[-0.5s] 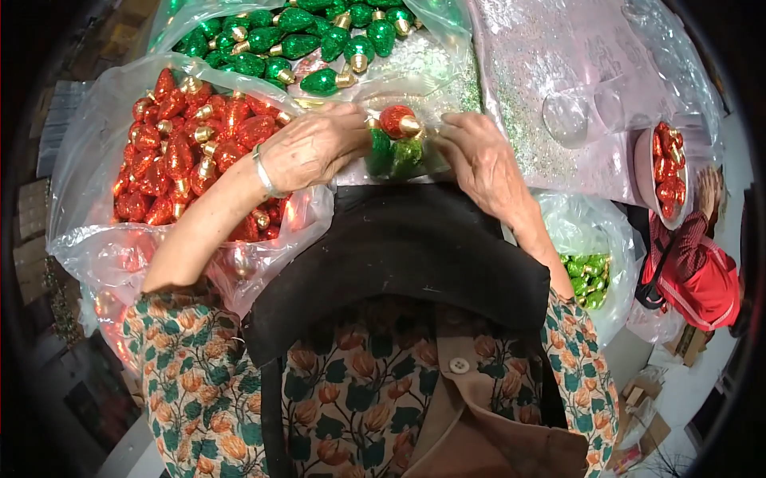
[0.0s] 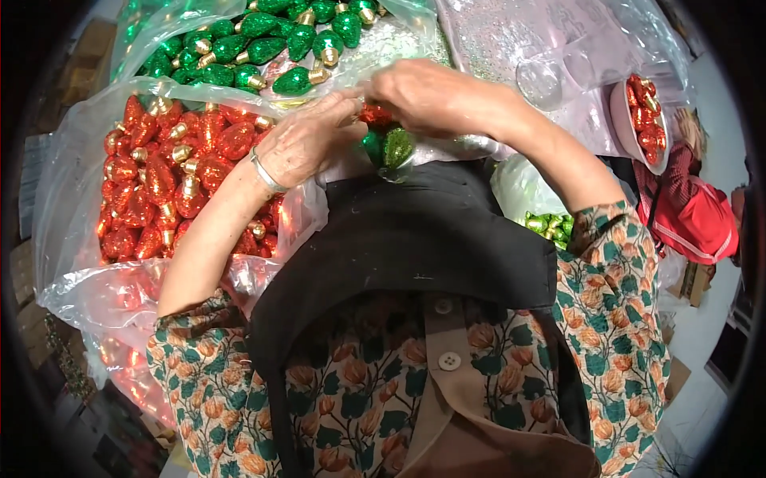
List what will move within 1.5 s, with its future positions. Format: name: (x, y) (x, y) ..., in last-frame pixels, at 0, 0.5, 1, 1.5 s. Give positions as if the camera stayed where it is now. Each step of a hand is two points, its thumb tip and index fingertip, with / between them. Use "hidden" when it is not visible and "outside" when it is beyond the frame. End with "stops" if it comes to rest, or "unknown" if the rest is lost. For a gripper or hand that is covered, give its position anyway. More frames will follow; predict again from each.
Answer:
clear plastic tub with green bulb ornaments: (388, 139) (386, 140) (387, 138) (400, 128)
right hand: (399, 106)/(398, 104) (409, 123)/(404, 120) (395, 119)/(390, 115) (393, 113)/(391, 111)

